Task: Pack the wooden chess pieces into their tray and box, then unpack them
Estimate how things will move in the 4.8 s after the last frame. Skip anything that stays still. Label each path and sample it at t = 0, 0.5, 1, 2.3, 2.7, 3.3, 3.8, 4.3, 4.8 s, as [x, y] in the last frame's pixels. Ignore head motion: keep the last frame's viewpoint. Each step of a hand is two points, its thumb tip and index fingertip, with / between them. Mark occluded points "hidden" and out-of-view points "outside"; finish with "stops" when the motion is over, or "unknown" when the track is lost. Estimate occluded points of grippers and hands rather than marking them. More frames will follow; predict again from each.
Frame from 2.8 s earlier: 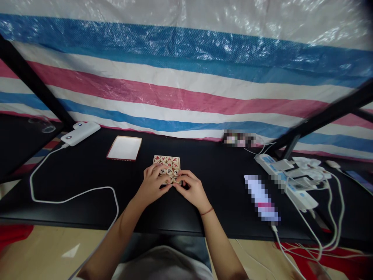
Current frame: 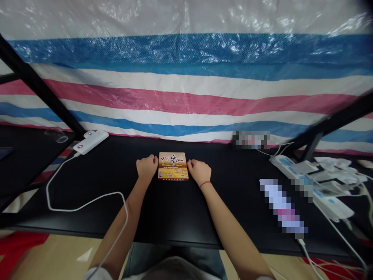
printed chess box lid: [173, 166] [173, 166] [173, 166] [173, 165] [172, 163] [162, 155] [149, 152] [133, 163] [133, 163]
tray of wooden chess pieces: hidden hidden hidden hidden [175, 179] [177, 167] [173, 166] [173, 166] [168, 167]
left hand: [155, 157]/[153, 162] [156, 159]/[154, 166] [156, 159]/[154, 166] [158, 159]/[159, 155] [164, 160]/[167, 153] [172, 168]/[176, 159] [139, 151]/[137, 147] [157, 160]/[159, 158] [154, 163]/[153, 168]
right hand: [190, 161]/[192, 167] [190, 162]/[192, 171] [190, 163]/[193, 171] [185, 162]/[184, 163] [187, 161]/[184, 157] [186, 161]/[184, 158] [186, 161]/[183, 159] [187, 161]/[183, 159] [183, 162]/[180, 160]

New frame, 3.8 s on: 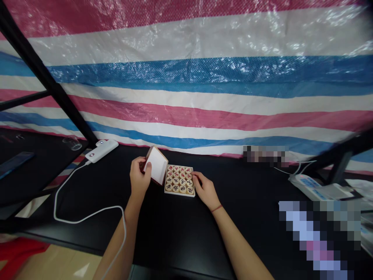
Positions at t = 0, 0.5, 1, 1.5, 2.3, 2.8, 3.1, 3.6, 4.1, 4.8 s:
printed chess box lid: [156, 165] [141, 175] stops
tray of wooden chess pieces: [180, 180] [180, 180] [175, 182] stops
round wooden chess piece: hidden hidden hidden hidden hidden hidden hidden hidden [174, 163] [199, 166]
left hand: [147, 163]/[145, 160] [163, 174]/[166, 171] [160, 177]/[160, 182] [162, 170]/[163, 167] [181, 167]/[183, 166] [162, 168]/[161, 167] [164, 168]/[162, 169] [164, 168]/[162, 168] [170, 166]/[171, 165] [158, 168]/[161, 164]
right hand: [194, 177]/[190, 174] [194, 177]/[190, 174] [190, 178]/[187, 175] [186, 177]/[183, 175] [192, 174]/[192, 167] [197, 171]/[197, 170] [199, 171]/[197, 170] [198, 172]/[197, 168] [185, 174]/[185, 167] [197, 170]/[196, 168]

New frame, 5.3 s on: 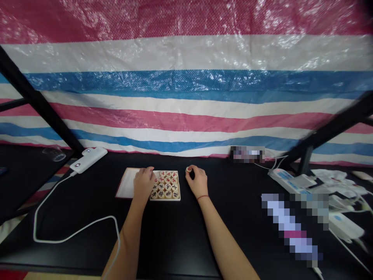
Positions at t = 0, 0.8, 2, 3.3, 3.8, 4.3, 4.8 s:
round wooden chess piece: hidden hidden [173, 171] [193, 166] [193, 164] hidden hidden
round wooden chess piece: hidden hidden hidden [164, 169] [174, 174] [193, 165] [193, 164]
left hand: [152, 174]/[154, 170] [163, 175]/[162, 176] [173, 174]/[171, 172] [165, 169]/[163, 167] [173, 177]/[174, 171] stops
right hand: [189, 172]/[188, 170] [179, 178]/[178, 174] [188, 173]/[191, 164] [191, 168]/[191, 162] [186, 170]/[186, 168] [191, 167]/[191, 163] [193, 166]/[192, 163]

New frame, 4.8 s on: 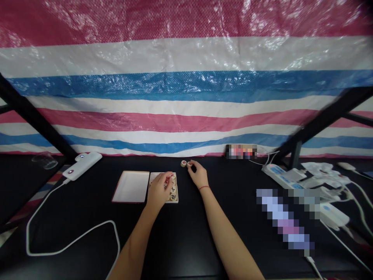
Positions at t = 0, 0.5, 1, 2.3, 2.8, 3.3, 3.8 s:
round wooden chess piece: hidden hidden hidden [176, 174] [196, 166] stops
round wooden chess piece: hidden hidden hidden [170, 173] [163, 170] [173, 176] [199, 165]
left hand: [170, 179]/[173, 174] [169, 178]/[172, 175] [157, 177]/[157, 176] [169, 175]/[168, 171] [165, 174]/[162, 167] [172, 179]/[172, 174] [173, 180]/[176, 174]
right hand: [190, 166]/[188, 164] [190, 167]/[190, 161] [190, 169]/[189, 165] [176, 178]/[175, 171] [196, 168]/[196, 167] [181, 176]/[182, 171] [197, 166]/[198, 165]

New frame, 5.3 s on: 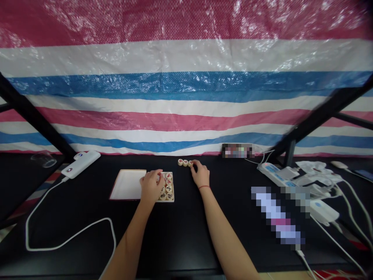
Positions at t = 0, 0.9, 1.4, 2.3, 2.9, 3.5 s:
round wooden chess piece: hidden hidden [167, 171] [195, 166] stops
round wooden chess piece: hidden hidden hidden [163, 171] [167, 170] [178, 171]
left hand: [160, 175]/[163, 171] [170, 176]/[171, 175] [167, 170]/[166, 166] [165, 173]/[164, 167] [167, 175]/[167, 167] [172, 179]/[175, 173]
right hand: [192, 167]/[191, 163] [174, 173]/[173, 172] [170, 178]/[168, 172] [193, 166]/[195, 167] [195, 165]/[195, 164] [179, 172]/[179, 167]

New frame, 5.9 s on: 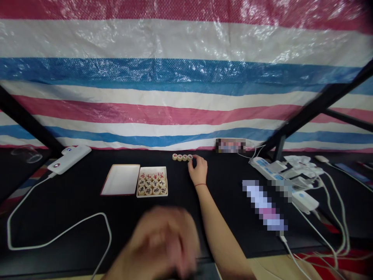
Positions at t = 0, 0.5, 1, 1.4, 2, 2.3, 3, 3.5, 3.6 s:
round wooden chess piece: hidden hidden hidden hidden hidden hidden [162, 173] [176, 169] [177, 169]
left hand: [164, 231]/[182, 255] [138, 170]/[140, 169] [142, 174]/[143, 177] [142, 173]/[143, 176] [144, 176]/[145, 178] [145, 179]/[146, 177] [163, 173]/[161, 171] [152, 167]/[149, 162] [152, 167]/[149, 161]
right hand: [191, 161]/[191, 157] [165, 172]/[162, 174] [167, 174]/[163, 171] [167, 174]/[163, 173] [168, 175]/[164, 173] [168, 176]/[164, 173] [162, 177]/[160, 171] [177, 170]/[177, 170] [177, 170]/[178, 171]

